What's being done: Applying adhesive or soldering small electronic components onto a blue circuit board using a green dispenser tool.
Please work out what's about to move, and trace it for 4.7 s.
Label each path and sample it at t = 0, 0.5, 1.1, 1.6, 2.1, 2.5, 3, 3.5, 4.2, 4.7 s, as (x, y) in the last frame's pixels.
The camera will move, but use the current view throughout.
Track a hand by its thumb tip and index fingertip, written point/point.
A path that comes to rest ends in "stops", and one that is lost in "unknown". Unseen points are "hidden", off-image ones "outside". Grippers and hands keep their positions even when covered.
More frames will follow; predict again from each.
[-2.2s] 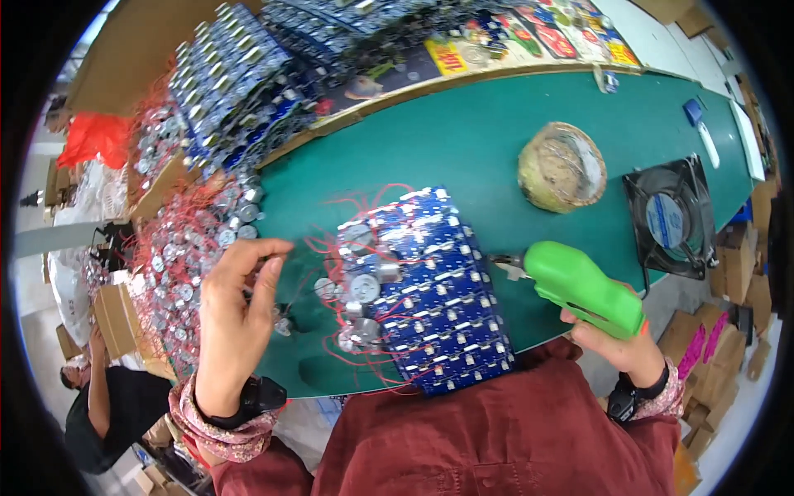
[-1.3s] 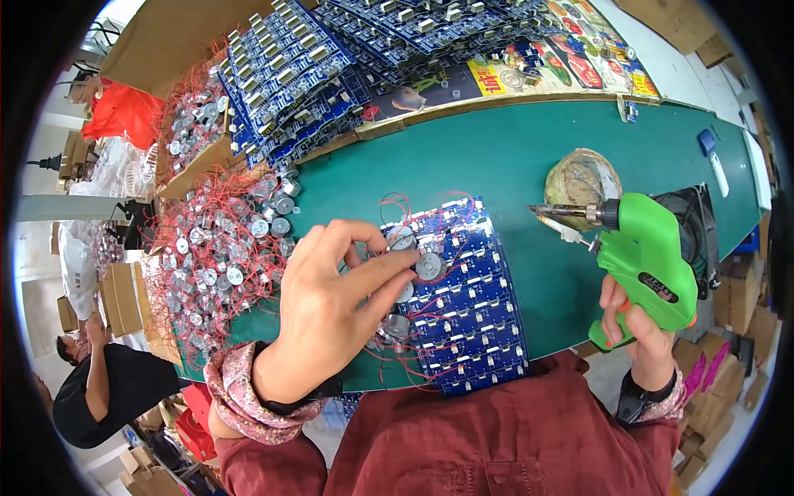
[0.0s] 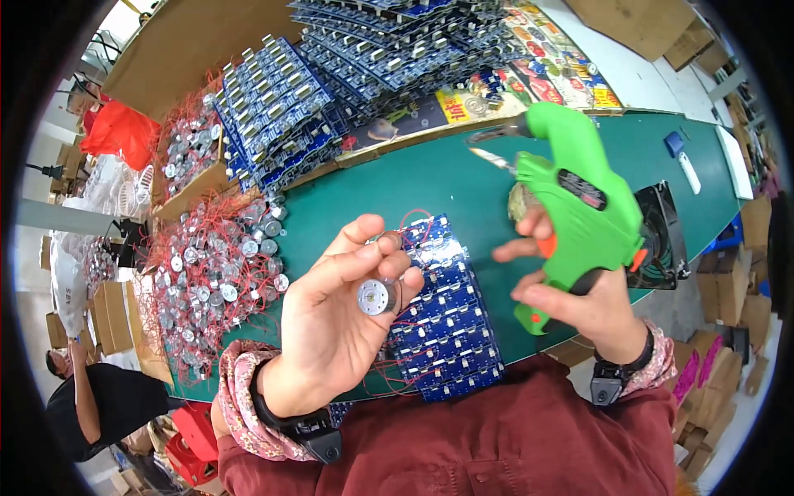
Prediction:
green soldering gun: (578, 198) (547, 193) (542, 205) (598, 228) (498, 236) (502, 229) (546, 229) (599, 267) (560, 305) (557, 316)
small round silver motor with wires: (373, 296) (401, 300) (369, 331) hidden hidden hidden hidden hidden hidden hidden
left hand: (366, 249)/(375, 219) (392, 280)/(388, 241) (405, 332)/(417, 306) (420, 311)/(418, 291) (450, 337)/(456, 328) (448, 335)/(449, 324) (425, 312)/(430, 306) (418, 295)/(423, 291) stops
right hand: (526, 302)/(536, 227) (490, 298)/(496, 225) (497, 300)/(492, 258) (573, 304)/(554, 254) (466, 334)/(456, 243) (471, 320)/(459, 250) (508, 317)/(491, 247) (592, 329)/(567, 301) (546, 358)/(551, 326) (540, 352)/(554, 328)

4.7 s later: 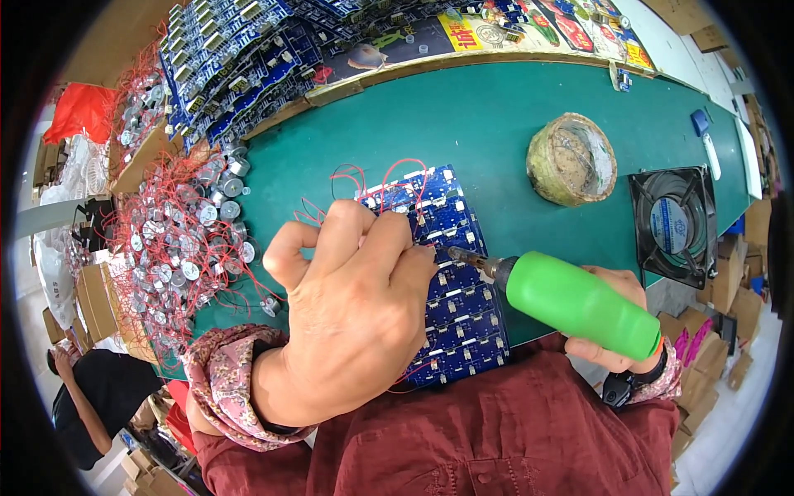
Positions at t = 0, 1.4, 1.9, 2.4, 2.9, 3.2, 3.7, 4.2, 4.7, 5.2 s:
green soldering gun: (578, 305) (581, 309) (580, 312) (601, 282) (594, 289) (586, 296) (610, 279) (624, 261) (655, 250) (661, 250)
left hand: (404, 273)/(413, 267) (406, 273)/(411, 267) (406, 272)/(411, 267) (406, 269)/(409, 267) (404, 270)/(411, 267) (403, 273)/(411, 268) (404, 271)/(412, 267) (400, 268)/(409, 266) (342, 315)/(341, 280) (260, 310)/(258, 298)
right hand: (555, 347)/(574, 318) (558, 340)/(579, 320) (560, 342)/(575, 322) (580, 344)/(574, 321) (572, 345)/(565, 309) (559, 348)/(569, 316) (587, 353)/(573, 310) (620, 334)/(585, 299) (647, 316)/(618, 295) (652, 315)/(621, 293)

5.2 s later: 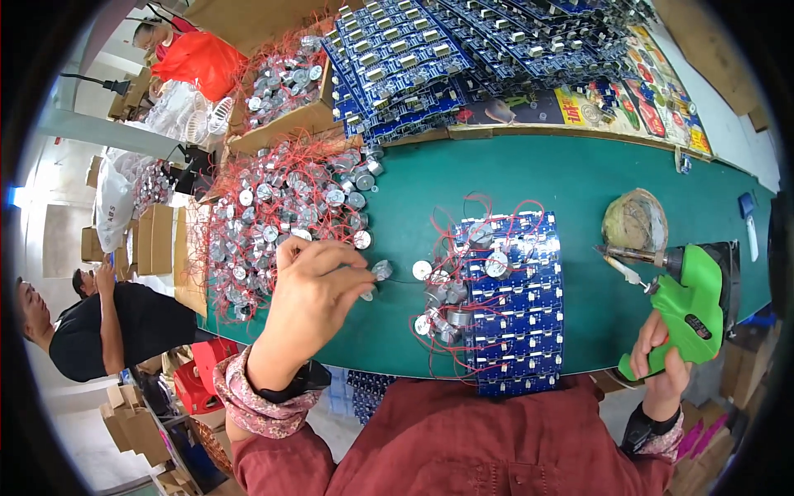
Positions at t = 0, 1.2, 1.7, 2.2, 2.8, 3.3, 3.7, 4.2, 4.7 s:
green soldering gun: (690, 304) (711, 281) (655, 261) (676, 267) (662, 286) (659, 292) (674, 276) (635, 264) (660, 266)
small round silver motor with wires: (382, 269) (449, 347) (580, 339) (582, 348) (567, 351) (576, 345) (556, 341) (534, 337) (514, 333)
left hand: (363, 289)/(366, 278) (443, 361)/(450, 343) (538, 349)/(563, 340) (516, 367)/(522, 316) (553, 332)/(544, 336) (534, 304)/(555, 310) (535, 357)/(543, 357) (538, 350)/(548, 336) (509, 303)/(517, 295)
right hand: (676, 354)/(655, 339) (681, 342)/(676, 308) (581, 352)/(604, 293) (594, 344)/(630, 306) (579, 351)/(606, 314) (582, 362)/(607, 322) (588, 354)/(623, 307) (563, 346)/(583, 291) (608, 337)/(618, 287)

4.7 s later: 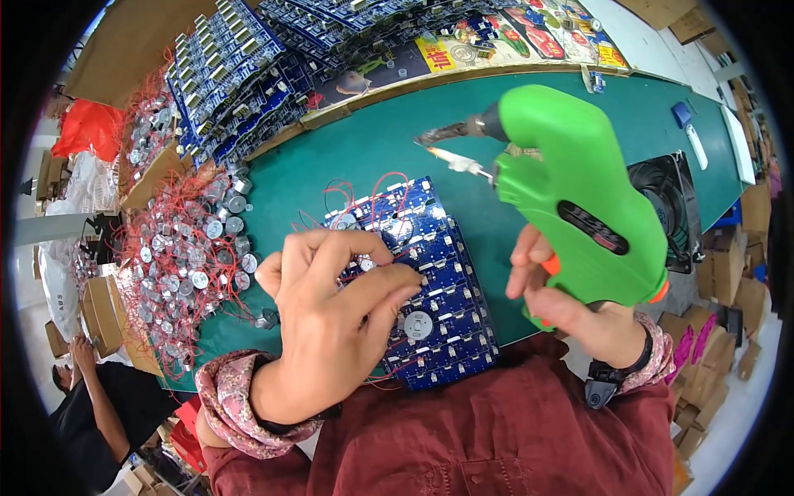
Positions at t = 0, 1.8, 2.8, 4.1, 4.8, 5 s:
green soldering gun: (581, 205) (567, 309) (544, 359) (552, 350) (598, 282) (607, 273)
right hand: (532, 308)/(526, 246) (547, 358)/(546, 339) (538, 357)/(548, 340) (539, 352)/(552, 340) (586, 353)/(555, 314) (594, 341)/(563, 307)

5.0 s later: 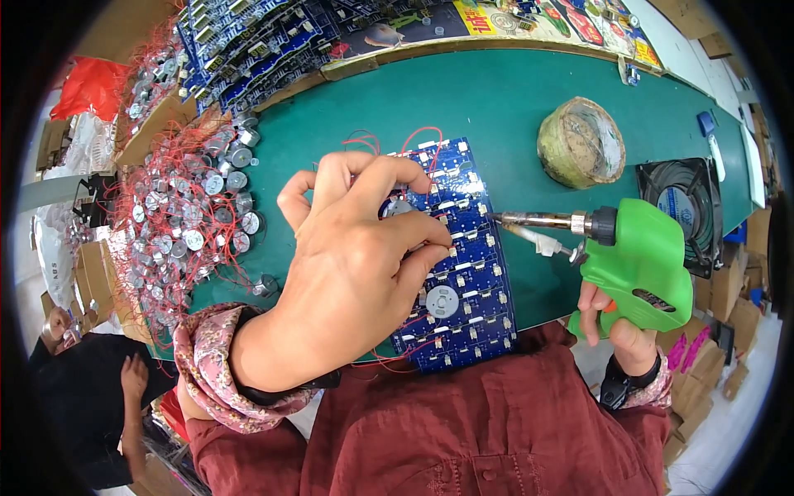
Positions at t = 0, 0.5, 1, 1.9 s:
green soldering gun: (638, 265) (658, 254) (579, 226) (526, 225)
left hand: (420, 255)/(431, 244) (352, 385)/(343, 352) (445, 347)/(450, 334) (466, 329)/(469, 315)
right hand: (622, 335)/(588, 295) (643, 325)/(613, 285) (519, 346)/(514, 276) (497, 329)/(499, 257)

